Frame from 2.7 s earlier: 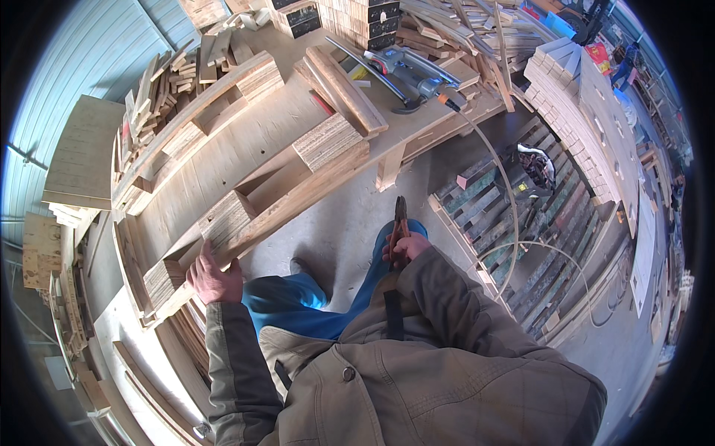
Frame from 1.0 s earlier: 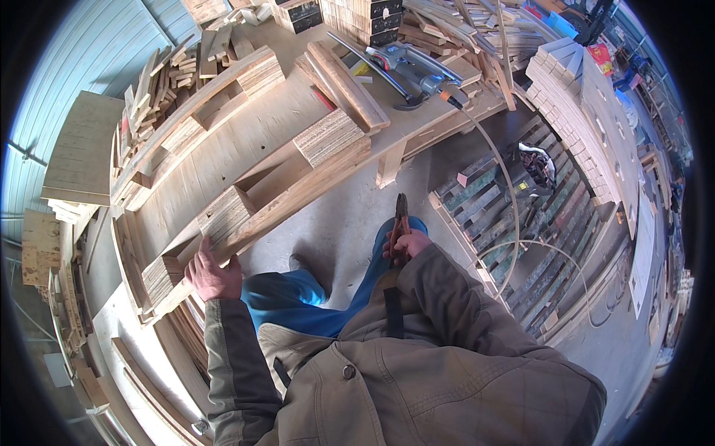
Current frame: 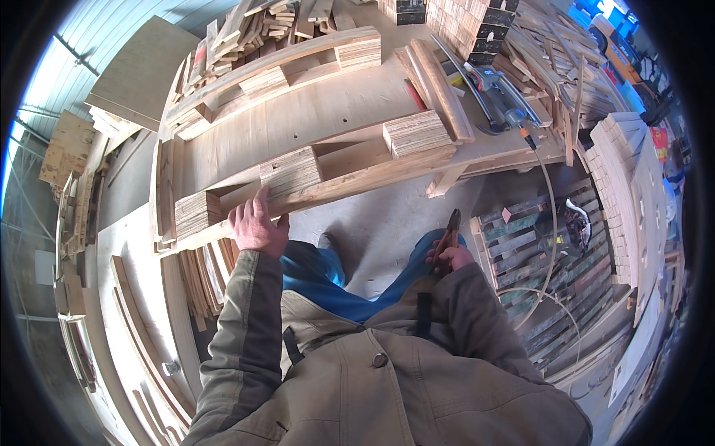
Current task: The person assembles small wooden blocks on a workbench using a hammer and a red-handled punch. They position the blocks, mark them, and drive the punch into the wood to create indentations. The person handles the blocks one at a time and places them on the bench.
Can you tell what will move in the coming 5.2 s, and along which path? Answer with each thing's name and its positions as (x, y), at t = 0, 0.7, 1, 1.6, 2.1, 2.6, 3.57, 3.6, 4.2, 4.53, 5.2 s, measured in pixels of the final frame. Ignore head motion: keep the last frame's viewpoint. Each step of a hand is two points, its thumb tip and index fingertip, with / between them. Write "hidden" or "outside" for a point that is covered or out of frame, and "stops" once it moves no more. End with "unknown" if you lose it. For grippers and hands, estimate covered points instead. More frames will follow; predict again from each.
wooden pallet runner with three blocks: (292, 176) (292, 176) (289, 165) (281, 153) stops
orange-handled pliers: (449, 236) (449, 236) (449, 237) (452, 236) (454, 238) (470, 251) (478, 250) (478, 250) (478, 247) stops
red-handled punch: (416, 96) (416, 96) (416, 96) (416, 96) (416, 96) (416, 96) (416, 96) (416, 96) (416, 96) (422, 115) (402, 134)
left hand: (282, 216)/(265, 186) (282, 213)/(267, 186) (272, 202)/(261, 178) (263, 185)/(254, 167) (263, 186)/(254, 168) (264, 180)/(255, 162) (426, 153)/(435, 147) (426, 153)/(434, 147) (435, 152)/(442, 149) (434, 154)/(436, 154) (392, 93)/(391, 89)
right hand: (443, 256)/(436, 243) (445, 255)/(437, 242) (444, 256)/(437, 244) (446, 256)/(439, 245) (446, 255)/(440, 245) (449, 269)/(444, 253) (465, 272)/(452, 256) stops

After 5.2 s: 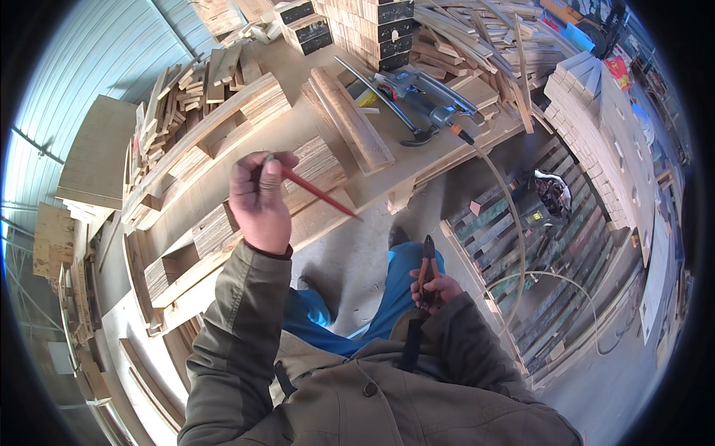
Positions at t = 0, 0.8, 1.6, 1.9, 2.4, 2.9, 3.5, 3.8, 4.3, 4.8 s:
orange-handled pliers: (428, 265) (427, 269) (414, 179) (405, 163) (400, 168) stops
red-handled punch: (309, 187) (301, 329) (293, 316) (289, 315) (290, 311) (285, 305) (277, 309) (276, 320) (311, 343) (341, 334)
steel claw hammer: (389, 103) (389, 103) (389, 103) (389, 103) (389, 103) (382, 95) (406, 92) (420, 155) (353, 328) (366, 319)
left hand: (273, 161)/(272, 156) (286, 301)/(297, 301) (292, 309)/(303, 303) (291, 310)/(301, 302) (293, 309)/(301, 298) (289, 307)/(298, 293) (291, 304)/(297, 295) (285, 305)/(298, 301) (323, 346)/(350, 344) (366, 355)/(371, 332)
right hand: (428, 288)/(414, 274) (426, 284)/(420, 269) (422, 203)/(433, 175) (413, 177)/(422, 148) (430, 149)/(432, 129) (411, 123)/(413, 108) (443, 133)/(443, 118) (423, 218)/(423, 204) (399, 286)/(386, 284) (414, 282)/(408, 267)

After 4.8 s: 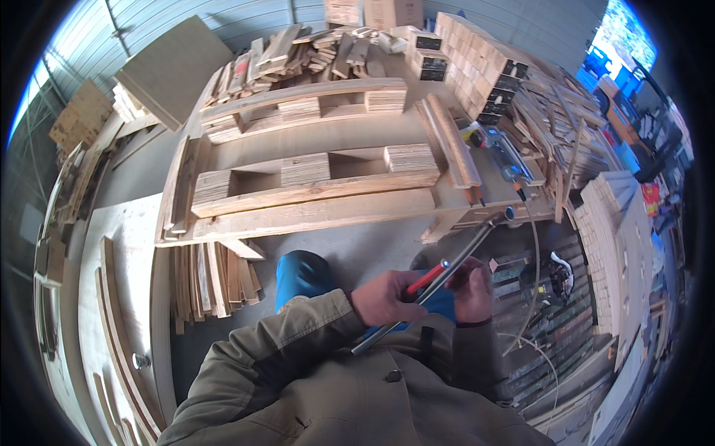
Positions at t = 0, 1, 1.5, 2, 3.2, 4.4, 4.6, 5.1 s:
red-handled punch: (410, 290) (389, 120) (397, 122) (399, 122) (413, 142) (425, 149) stops
steel claw hammer: (445, 277) (467, 299) (472, 290) (472, 284) (539, 165) (534, 44) (468, 85) (492, 59)
left hand: (422, 315)/(429, 299) (389, 104)/(399, 104) (393, 92)/(399, 116) (395, 91)/(402, 113) (423, 151)/(419, 157) (427, 163)/(422, 165) stops
right hand: (471, 272)/(467, 261) (463, 287)/(462, 288) (465, 289)/(465, 290) (465, 288)/(465, 288) (511, 207)/(513, 207) (553, 86)/(546, 84) (503, 137)/(505, 132) (529, 124)/(532, 121)

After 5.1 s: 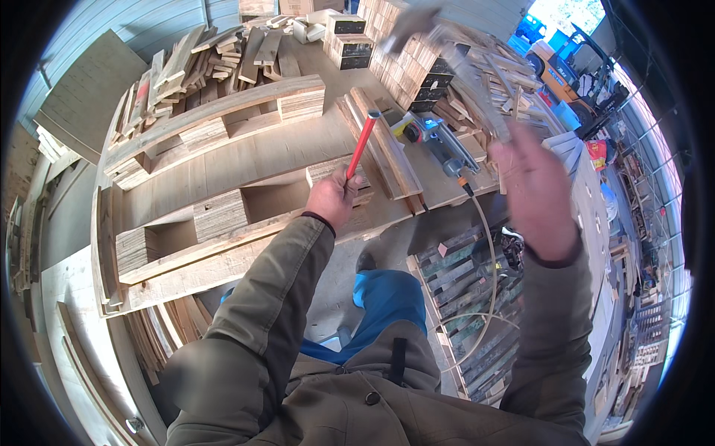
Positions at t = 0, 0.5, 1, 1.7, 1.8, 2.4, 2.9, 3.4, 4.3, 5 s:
red-handled punch: (354, 163) (354, 167) (353, 168) (350, 168) (348, 173) (340, 181) (337, 174) (348, 173) (358, 210) (357, 201)
steel claw hammer: (469, 84) (538, 82) (578, 74) (528, 103) (429, 143) (437, 216) (392, 101) (353, 112) (388, 190) (391, 170)
left hand: (359, 180)/(351, 181) (356, 180)/(349, 183) (355, 181)/(349, 184) (354, 182)/(349, 185) (355, 182)/(349, 186) (354, 184)/(346, 188) (351, 182)/(347, 185) (306, 165)/(300, 154) (332, 154)/(314, 162) (307, 165)/(295, 155)
right hand: (495, 148)/(496, 137) (535, 125)/(523, 107) (561, 141)/(548, 113) (517, 148)/(512, 130) (462, 185)/(461, 175) (448, 246)/(447, 237) (378, 147)/(377, 127) (339, 156)/(345, 159) (348, 228)/(360, 220) (352, 208)/(362, 202)

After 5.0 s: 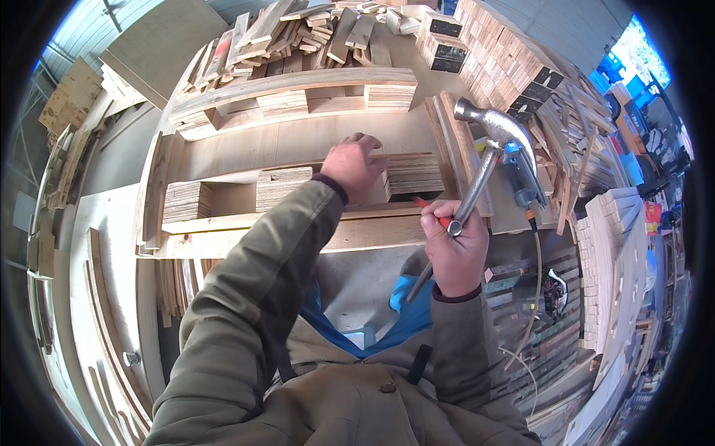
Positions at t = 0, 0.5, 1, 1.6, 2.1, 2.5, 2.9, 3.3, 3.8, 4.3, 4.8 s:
red-handled punch: (433, 212) (406, 222) (332, 278) (196, 192) (250, 164) (249, 164) (254, 163) (263, 157) (273, 159) (275, 166) (274, 167)
steel claw hammer: (475, 190) (478, 193) (363, 243) (432, 270) (434, 282) (426, 278) (420, 275) (406, 216) (302, 119) (452, 33) (409, 62)
left hand: (386, 160)/(375, 146) (293, 261)/(284, 242) (338, 291)/(341, 251) (178, 158)/(202, 183) (247, 121)/(249, 159) (245, 119)/(249, 156) (261, 123)/(258, 157) (282, 131)/(278, 157) (291, 138)/(293, 162) (295, 146)/(297, 166) (294, 148)/(295, 170)
right hand: (426, 217)/(438, 215) (414, 219)/(427, 214) (309, 287)/(318, 277) (399, 298)/(408, 296) (409, 305)/(415, 305) (404, 303)/(411, 301) (402, 300)/(407, 298) (407, 257)/(411, 245) (340, 194)/(343, 141) (424, 127)/(436, 58) (391, 149)/(404, 75)

